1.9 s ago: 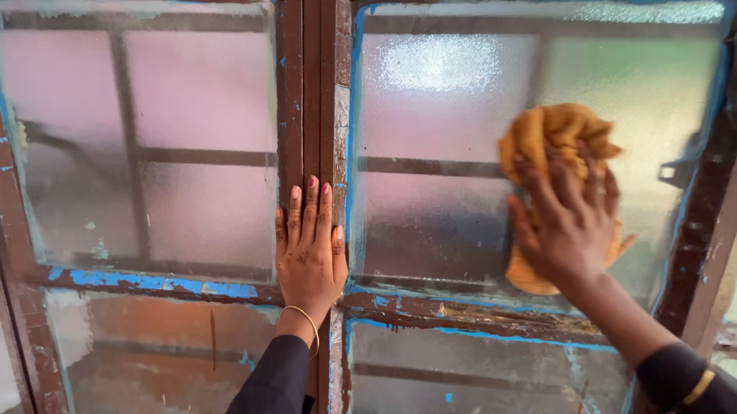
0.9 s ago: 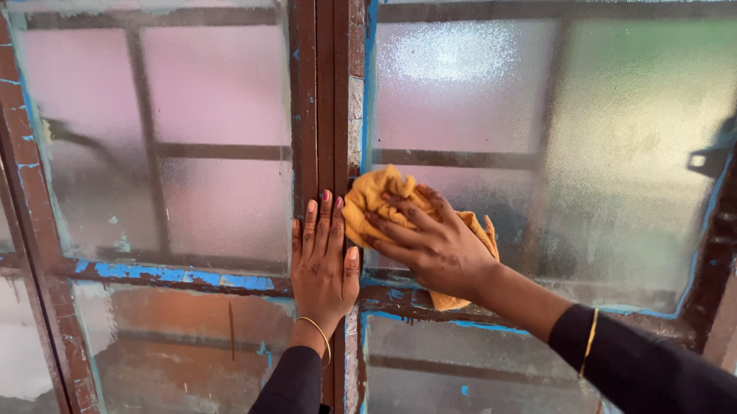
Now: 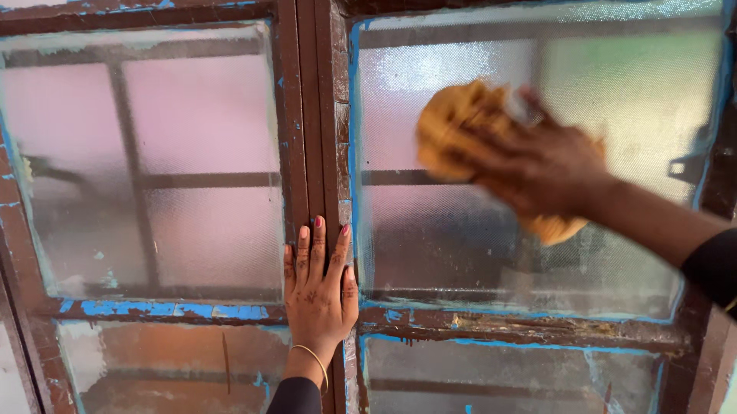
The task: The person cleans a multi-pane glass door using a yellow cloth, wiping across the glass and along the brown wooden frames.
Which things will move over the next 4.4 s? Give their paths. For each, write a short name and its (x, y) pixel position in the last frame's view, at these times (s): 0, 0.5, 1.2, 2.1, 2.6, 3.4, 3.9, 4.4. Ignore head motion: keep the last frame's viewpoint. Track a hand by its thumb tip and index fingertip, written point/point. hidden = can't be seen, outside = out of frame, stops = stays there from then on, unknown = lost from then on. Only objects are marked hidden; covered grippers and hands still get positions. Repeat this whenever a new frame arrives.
yellow cloth: (507, 159) (657, 77) (680, 163) (514, 71) (679, 66) (684, 205) (532, 223) (688, 230)
left hand: (347, 268)/(346, 226) (350, 261)/(345, 224) (485, 195)/(488, 145) (486, 196)/(486, 148) (487, 194)/(485, 145) (482, 197)/(472, 146) (471, 193)/(474, 145) (461, 206)/(465, 161)
right hand: (474, 190)/(443, 142) (615, 84)/(622, 41) (628, 171)/(668, 127) (471, 82)/(465, 41) (624, 71)/(645, 30) (633, 206)/(674, 158) (507, 227)/(507, 183) (656, 233)/(670, 187)

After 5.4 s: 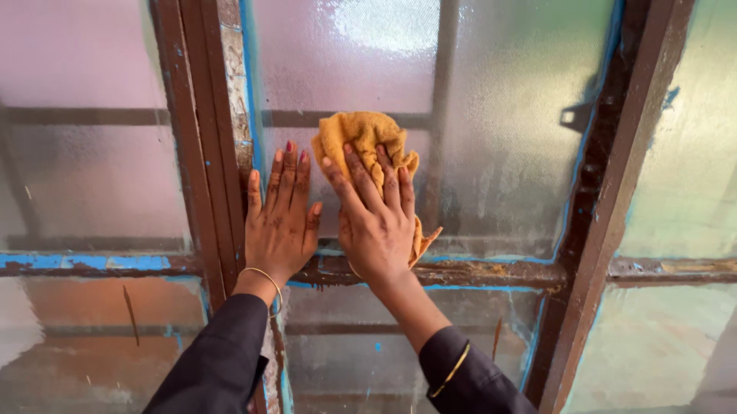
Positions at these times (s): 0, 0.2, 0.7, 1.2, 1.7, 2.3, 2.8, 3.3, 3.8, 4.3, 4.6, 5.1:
yellow cloth: (371, 184) (374, 178) (545, 118) (461, 99) (308, 125) (373, 35) (528, 24) (574, 43) (579, 37) outside outside outside
left hand: (316, 202)/(302, 155) (318, 205)/(307, 159) (321, 208)/(309, 159) (320, 202)/(287, 151) (315, 201)/(291, 158) (312, 200)/(291, 150) (313, 199)/(291, 151) (281, 102)/(236, 39) outside outside outside outside
right hand: (348, 203)/(330, 159) (357, 183)/(332, 147) (506, 114)/(533, 74) (412, 92)/(434, 44) (290, 144)/(245, 126) (341, 30)/outside (476, 3)/outside (566, 44)/(561, 10) (567, 19)/(568, 7) outside outside outside

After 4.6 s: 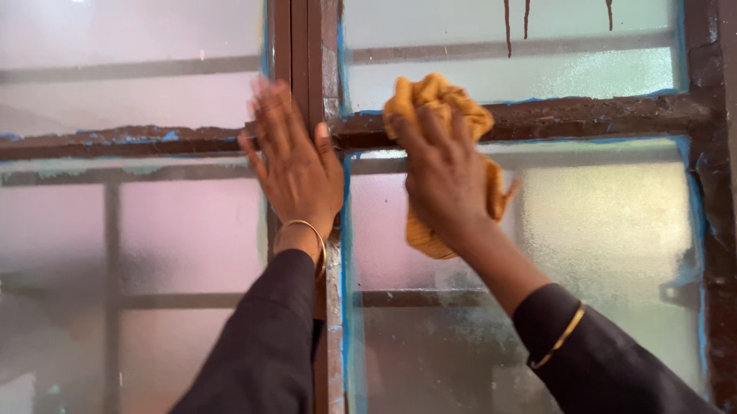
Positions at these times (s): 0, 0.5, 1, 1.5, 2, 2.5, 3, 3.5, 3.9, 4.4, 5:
yellow cloth: (443, 161) (361, 126) (340, 105) (368, 60) (468, 27) (561, 19) (486, 33) (413, 79) (461, 98) (435, 91) (411, 45)
left hand: (329, 126)/(292, 84) (284, 114)/(249, 78) (305, 123)/(276, 73) (307, 74)/(292, 23) (332, 79)/(327, 28) (332, 84)/(332, 33) (329, 83)/(328, 28) (335, 73)/(322, 20) (337, 83)/(333, 39) (337, 74)/(326, 26) (336, 74)/(318, 20)
right hand: (424, 155)/(399, 114) (332, 124)/(307, 90) (301, 93)/(292, 56) (334, 38)/outside (433, 4)/outside outside (451, 16)/outside (396, 85)/(354, 71) (443, 109)/(398, 109) (393, 112)/(365, 99) (358, 65)/(346, 37)

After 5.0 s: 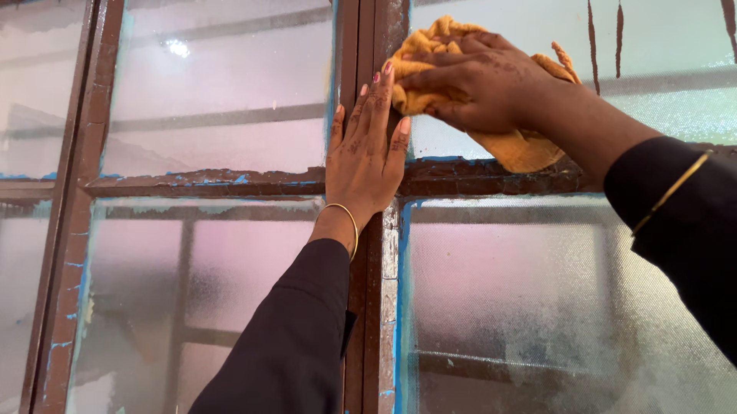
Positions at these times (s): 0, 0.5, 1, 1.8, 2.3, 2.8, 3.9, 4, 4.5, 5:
yellow cloth: (484, 90) (531, 63) (663, 71) (597, 98) (601, 36) (699, 20) outside outside outside outside
left hand: (404, 122)/(388, 71) (403, 134)/(388, 81) (397, 131)/(395, 75) (493, 83)/(485, 35) (511, 95)/(484, 46) (526, 100)/(484, 45) (522, 100)/(483, 48) (522, 102)/(483, 50) (638, 66)/(603, 17) (710, 79)/(692, 21)
right hand: (426, 111)/(414, 84) (473, 62)/(478, 7) (595, 54)/(619, 3) (530, 125)/(514, 79) (523, 33)/outside outside (699, 66)/outside (699, 71)/(714, 5) (714, 81)/(715, 13) (719, 109)/(718, 42)

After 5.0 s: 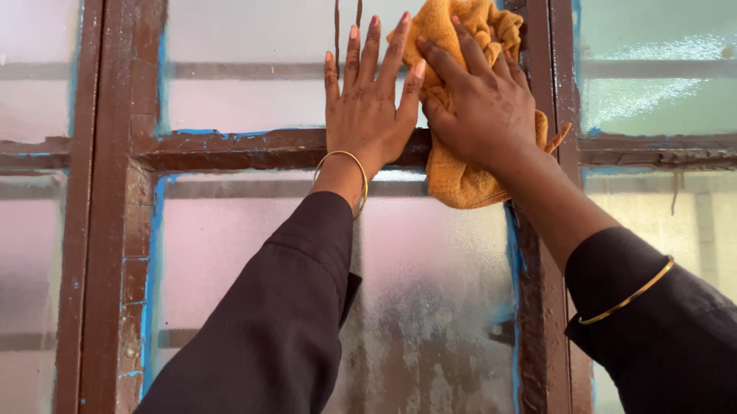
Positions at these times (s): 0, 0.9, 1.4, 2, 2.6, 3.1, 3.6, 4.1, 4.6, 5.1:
yellow cloth: (470, 98) (520, 137) (534, 112) (539, 58) (676, 67) (636, 79) (636, 66) (675, 31) outside (687, 51)
left hand: (419, 73)/(406, 19) (424, 69)/(407, 23) (432, 71)/(413, 32) (501, 41)/(475, 7) (554, 36)/outside (594, 41)/outside (595, 37)/outside (567, 56)/outside (570, 59)/outside (559, 59)/outside
right hand: (430, 100)/(424, 41) (472, 141)/(480, 86) (489, 93)/(500, 48) (525, 6)/(522, 23) (612, 50)/(591, 0) (581, 59)/(586, 7) (581, 50)/outside (627, 15)/outside outside (639, 33)/outside

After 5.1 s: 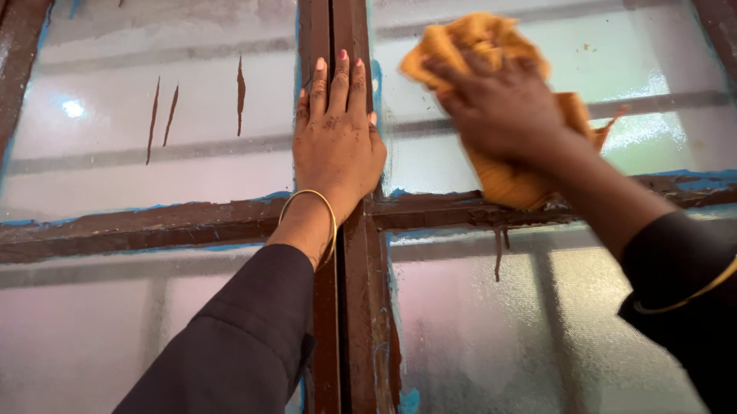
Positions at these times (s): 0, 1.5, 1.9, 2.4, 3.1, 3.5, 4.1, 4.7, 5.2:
yellow cloth: (501, 106) (632, 109) (554, 116) (463, 147) (486, 185) (562, 189) (559, 142) (539, 81) (600, 92)
left hand: (367, 125)/(355, 64) (363, 122)/(355, 68) (378, 109)/(355, 75) (382, 124)/(356, 87) (400, 139)/(381, 88) (410, 149)/(384, 98) (444, 125)/(435, 76) (454, 129)/(433, 82) (459, 127)/(438, 80)
right hand: (441, 94)/(436, 55) (573, 98)/(566, 57) (497, 105)/(485, 71) (407, 147)/(385, 119) (459, 199)/(417, 204) (536, 205)/(476, 199) (524, 148)/(473, 137) (472, 64)/(464, 29) (553, 46)/(551, 32)

